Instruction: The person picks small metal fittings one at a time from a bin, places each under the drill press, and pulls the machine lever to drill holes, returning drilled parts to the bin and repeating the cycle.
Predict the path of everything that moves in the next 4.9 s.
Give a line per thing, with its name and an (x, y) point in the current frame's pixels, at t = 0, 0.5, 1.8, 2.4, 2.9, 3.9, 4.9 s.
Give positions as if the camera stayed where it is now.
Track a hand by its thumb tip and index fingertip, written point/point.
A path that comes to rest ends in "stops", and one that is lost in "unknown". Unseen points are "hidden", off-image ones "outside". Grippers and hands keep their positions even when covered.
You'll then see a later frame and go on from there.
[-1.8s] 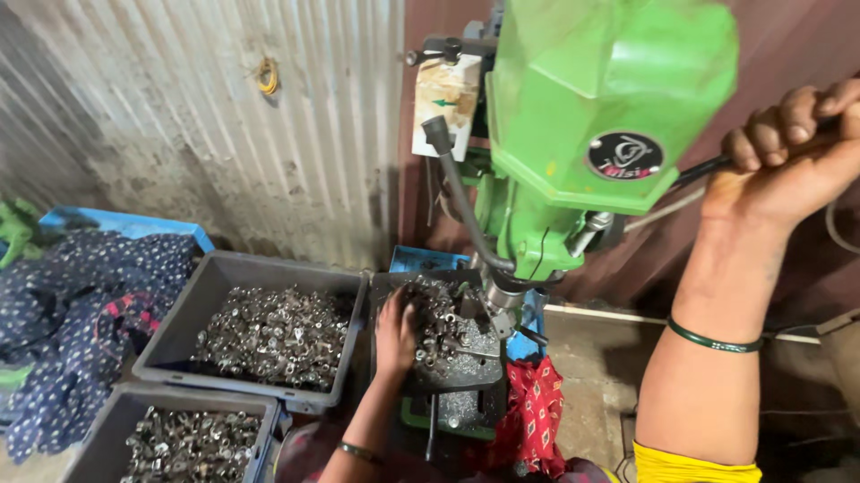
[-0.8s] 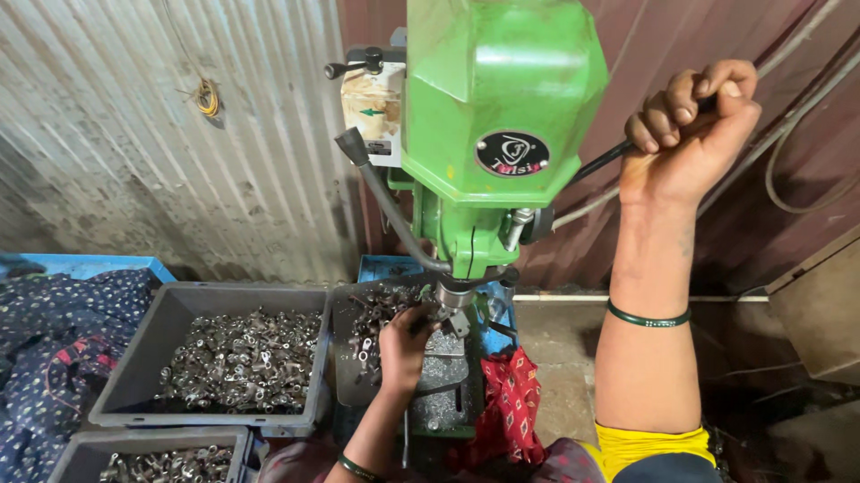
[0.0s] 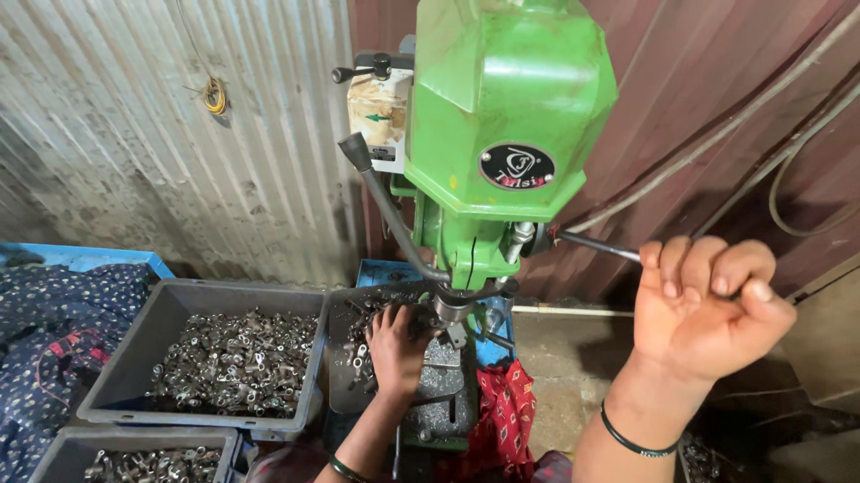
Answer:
drill press feed lever with black knob: (648, 259) (618, 294) (638, 198) (614, 290) (642, 175) (645, 186) (610, 295)
left hand: (434, 333)/(418, 312) (408, 324)/(394, 307) (428, 330)/(430, 317) (427, 325)/(428, 316) (372, 316)/(372, 297) (428, 330)/(423, 312) (427, 330)/(422, 313)
right hand: (762, 284)/(715, 304) (702, 352)/(668, 360) (749, 161)/(702, 201) (708, 339)/(667, 355) (765, 126)/(704, 174) (764, 145)/(705, 186) (697, 353)/(656, 359)

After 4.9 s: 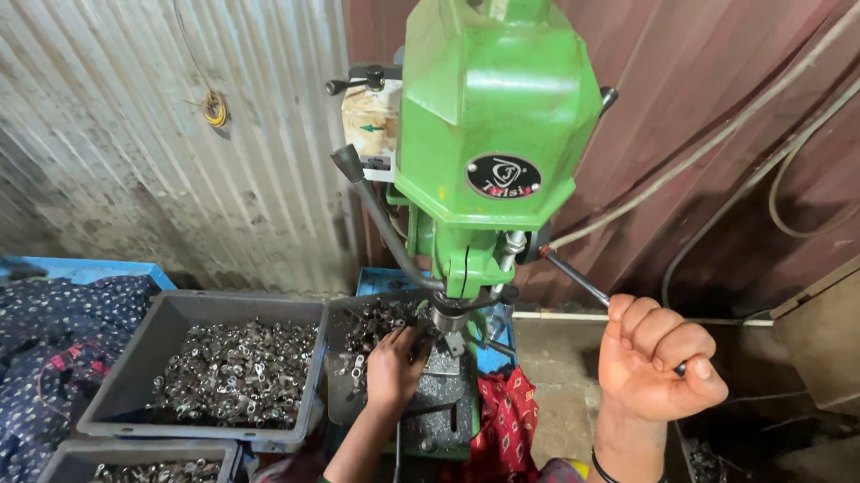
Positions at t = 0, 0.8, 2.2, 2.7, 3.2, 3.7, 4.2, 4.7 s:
drill press feed lever with black knob: (610, 303) (637, 191) (642, 241) (645, 202) (649, 205) (641, 254) (618, 300) (638, 196)
small metal fitting: hidden hidden hidden hidden (418, 344) (435, 330) (434, 335) hidden
left hand: (427, 342)/(421, 324) (418, 351)/(416, 337) (426, 338)/(426, 329) (360, 330)/(350, 308) (421, 352)/(413, 334) (434, 335)/(426, 323) (435, 339)/(420, 325) (425, 325)/(420, 330)
right hand: (703, 362)/(661, 369) (760, 152)/(693, 189) (691, 246)/(688, 274) (752, 179)/(704, 212) (773, 186)/(699, 216) (757, 267)/(693, 282) (708, 368)/(665, 362) (762, 187)/(692, 214)

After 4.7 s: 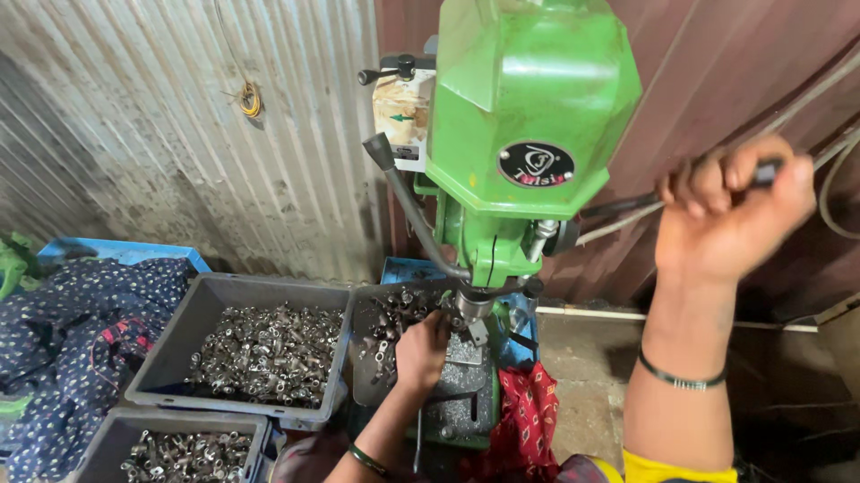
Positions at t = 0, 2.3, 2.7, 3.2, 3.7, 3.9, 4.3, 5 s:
drill press feed lever with black knob: (672, 195) (664, 199) (682, 197) (683, 201) (682, 205) (683, 209) (648, 299) (674, 170)
left hand: (446, 319)/(441, 324) (370, 318)/(358, 295) (413, 296)/(418, 274) (448, 331)/(430, 306) (458, 339)/(449, 328) (461, 332)/(456, 324) (457, 331)/(436, 306) (446, 318)/(442, 323)
right hand: (809, 187)/(730, 214) (724, 182)/(704, 224) (790, 192)/(734, 205) (816, 201)/(730, 208) (817, 204)/(730, 211) (818, 221)/(731, 229) (752, 367)/(688, 360) (815, 144)/(729, 163)

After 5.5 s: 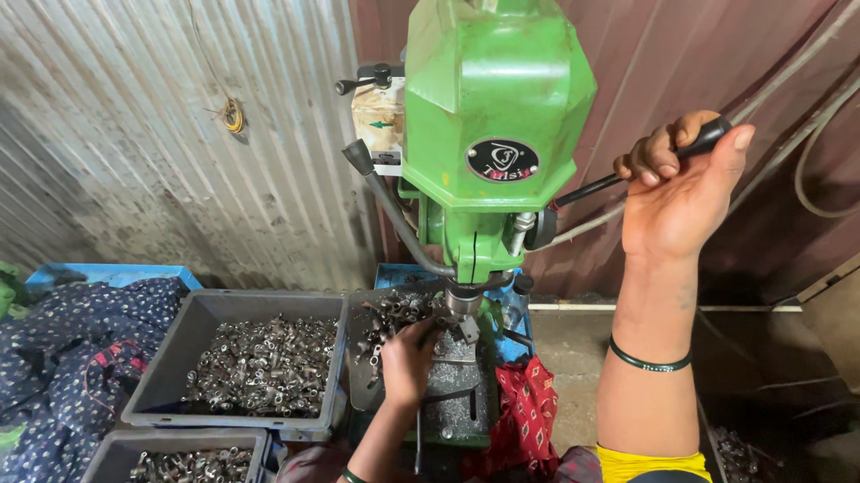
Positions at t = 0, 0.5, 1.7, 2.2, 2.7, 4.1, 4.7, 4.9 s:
drill press feed lever with black knob: (637, 169) (639, 172) (647, 233) (648, 206) (647, 210) (620, 286) (642, 189) (639, 189)
left hand: (439, 334)/(433, 316) (446, 335)/(439, 324) (445, 337)/(442, 325) (358, 347)/(343, 331) (404, 346)/(398, 329) (438, 335)/(434, 321) (424, 336)/(422, 328) (431, 342)/(430, 330)
right hand: (753, 143)/(683, 163) (762, 143)/(683, 169) (780, 254)/(693, 258) (779, 202)/(696, 213) (774, 209)/(688, 231) (712, 348)/(665, 344) (769, 165)/(685, 200) (766, 166)/(684, 202)

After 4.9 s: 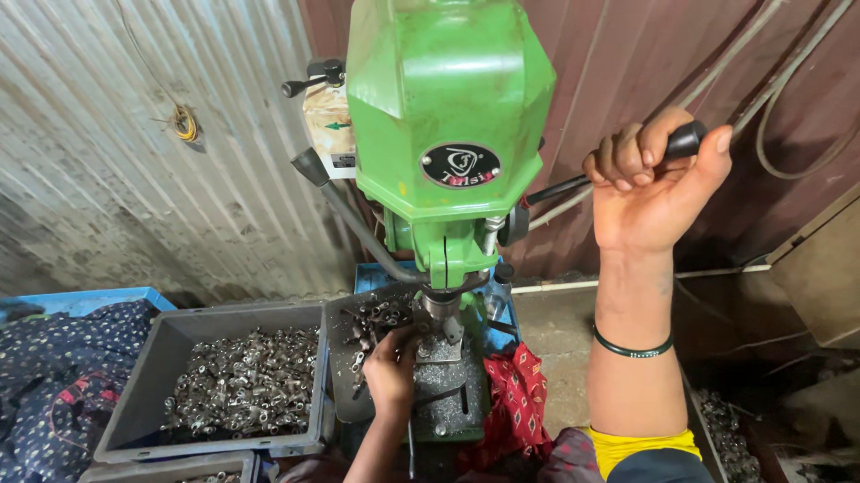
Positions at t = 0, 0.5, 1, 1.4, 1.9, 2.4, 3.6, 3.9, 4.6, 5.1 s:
drill press feed lever with black knob: (610, 172) (615, 216) (616, 236) (600, 276) (618, 183) (617, 185) (618, 186) (615, 186) (617, 211) (601, 272)
left hand: (414, 343)/(412, 330) (419, 340)/(414, 328) (419, 333)/(417, 319) (420, 328)/(415, 317) (382, 337)/(379, 325) (404, 345)/(393, 330) (426, 333)/(417, 317) (429, 334)/(421, 321) (430, 332)/(421, 317) (423, 332)/(417, 318)
right hand: (736, 140)/(655, 182) (727, 204)/(668, 236) (719, 254)/(674, 280) (691, 331)/(653, 334) (733, 169)/(673, 197) (735, 168)/(672, 196) (737, 164)/(671, 194) (733, 168)/(669, 194) (729, 210)/(673, 234) (700, 325)/(657, 326)

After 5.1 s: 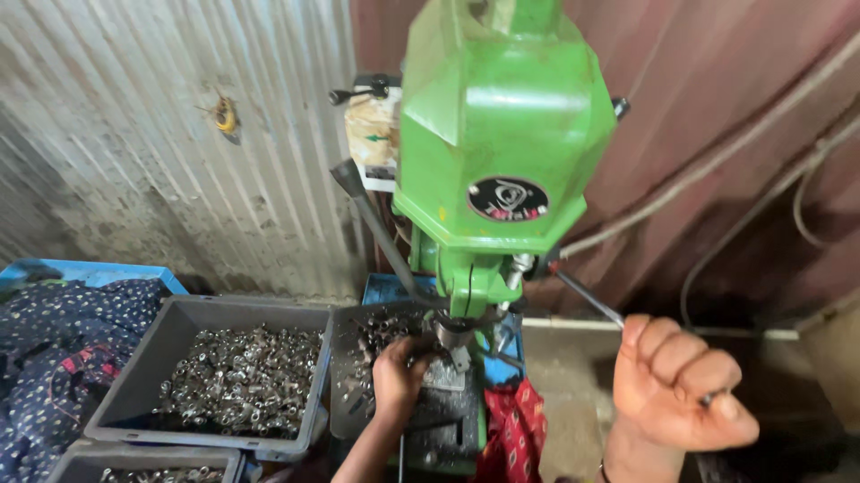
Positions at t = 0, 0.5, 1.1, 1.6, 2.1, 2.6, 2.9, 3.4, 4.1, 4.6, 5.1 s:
drill press feed lever with black knob: (629, 326) (625, 323) (657, 221) (626, 323) (639, 310) (659, 231) (659, 234) (656, 233) (657, 238) (627, 324) (660, 261)
left hand: (431, 356)/(427, 341) (429, 353)/(423, 344) (425, 364)/(422, 350) (428, 355)/(422, 336) (431, 355)/(420, 340) (381, 347)/(373, 326) (393, 332)/(403, 314) (396, 327)/(390, 304) (443, 359)/(433, 337) (430, 353)/(419, 339) (429, 340)/(425, 344)
right hand: (734, 400)/(684, 393) (729, 397)/(679, 383) (799, 213)/(709, 230) (728, 403)/(679, 390) (757, 371)/(697, 354) (794, 230)/(711, 250) (797, 230)/(712, 249) (790, 234)/(706, 250) (792, 252)/(711, 267) (722, 399)/(674, 389) (805, 293)/(717, 288)

